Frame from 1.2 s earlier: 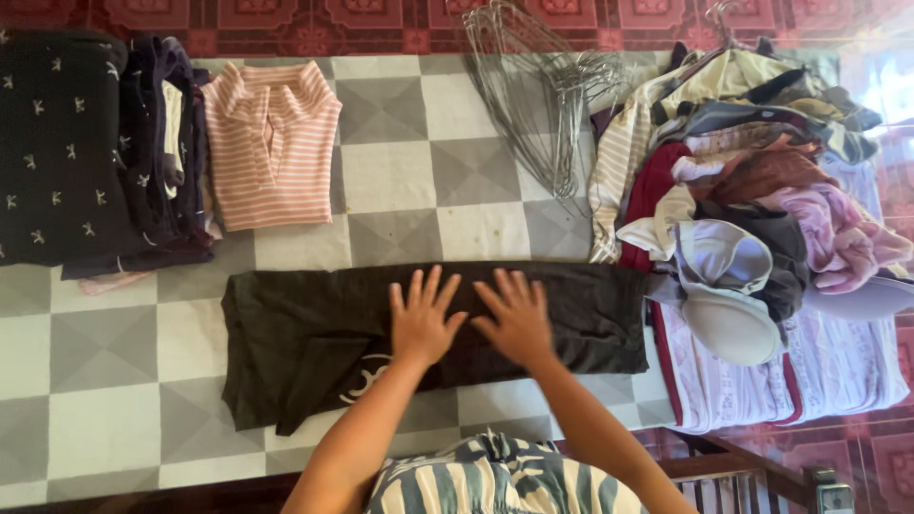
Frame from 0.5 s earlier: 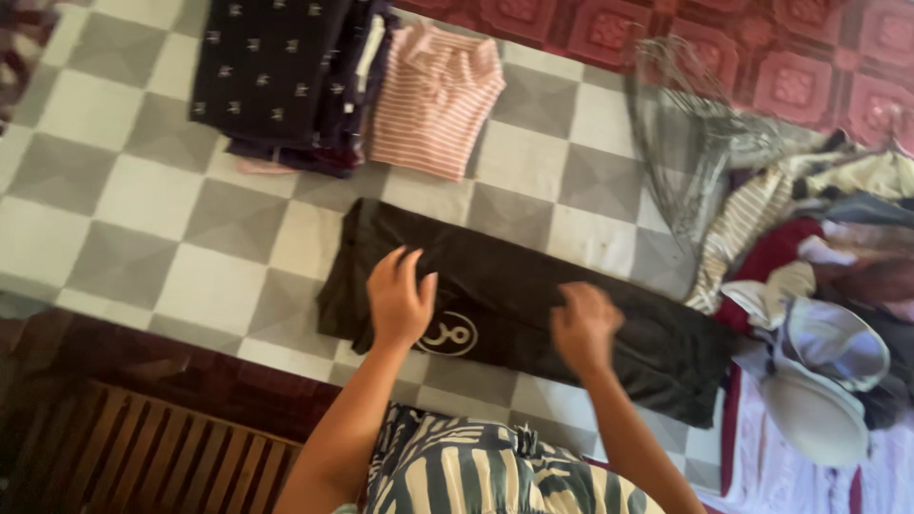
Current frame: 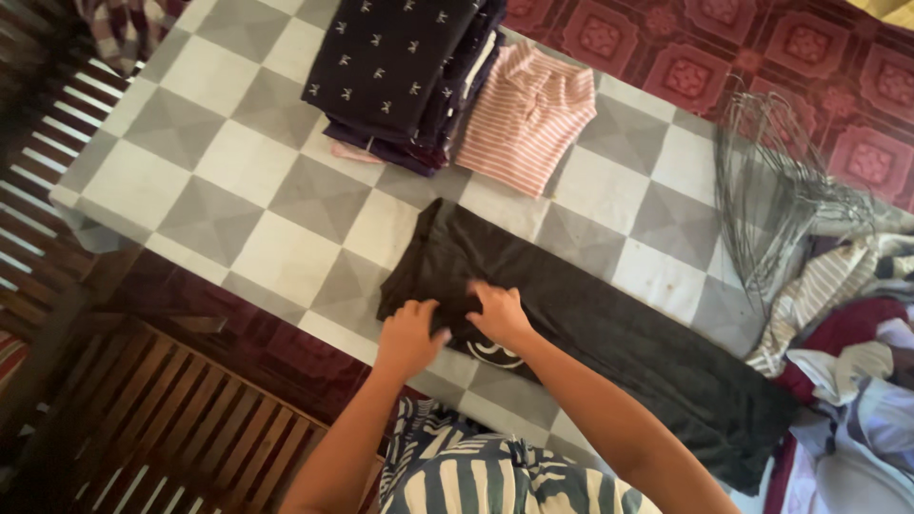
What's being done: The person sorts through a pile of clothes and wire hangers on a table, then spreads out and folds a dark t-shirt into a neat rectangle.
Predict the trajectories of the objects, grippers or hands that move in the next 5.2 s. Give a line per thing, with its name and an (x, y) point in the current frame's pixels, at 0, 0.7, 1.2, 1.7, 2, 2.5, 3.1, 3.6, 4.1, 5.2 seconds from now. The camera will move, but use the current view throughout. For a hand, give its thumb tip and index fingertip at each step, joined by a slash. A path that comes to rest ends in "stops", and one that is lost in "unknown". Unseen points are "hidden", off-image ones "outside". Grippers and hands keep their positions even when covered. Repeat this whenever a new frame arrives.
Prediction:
dark t-shirt: (578, 331) (586, 330) (581, 333) (576, 332) (579, 331) (616, 353) (686, 402) (644, 365) (634, 363) (636, 356)
left hand: (444, 333)/(435, 302) (455, 247)/(447, 238) (437, 253)/(420, 231) (413, 290)/(381, 265) (402, 303)/(368, 284) (475, 273)/(461, 245) (632, 354)/(614, 327) (576, 310)/(554, 277) (548, 356)/(536, 322) (619, 339)/(622, 298)
right hand: (468, 319)/(474, 285) (508, 273)/(511, 270) (495, 294)/(503, 262) (434, 324)/(438, 274) (403, 338)/(424, 276) (493, 293)/(492, 272) (768, 499)/(757, 480) (747, 475)/(728, 471) (593, 295)/(579, 271) (641, 354)/(670, 328)

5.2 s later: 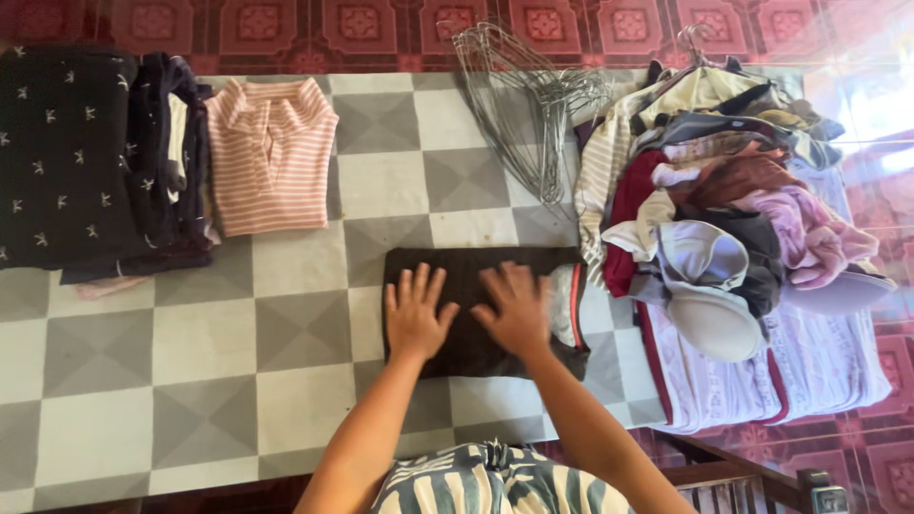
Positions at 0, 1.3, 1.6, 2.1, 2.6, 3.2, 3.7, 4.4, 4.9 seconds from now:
dark t-shirt: (478, 311) (480, 305) (479, 309) (472, 293) (287, 216) (22, 113) (48, 143) (41, 136) (41, 136)
left hand: (454, 307)/(439, 270) (408, 296)/(376, 273) (403, 296)/(369, 290) (390, 306)/(379, 308) (239, 317)/(236, 308) (40, 206)/(49, 217) (51, 245)/(68, 248) (59, 200)/outside (97, 231)/(14, 227)
right hand: (482, 307)/(492, 272) (556, 295)/(588, 284) (541, 313)/(557, 303) (530, 263)/(535, 243) (308, 136)/(293, 105) outside outside (72, 205)/(28, 124) (202, 262)/(163, 206)

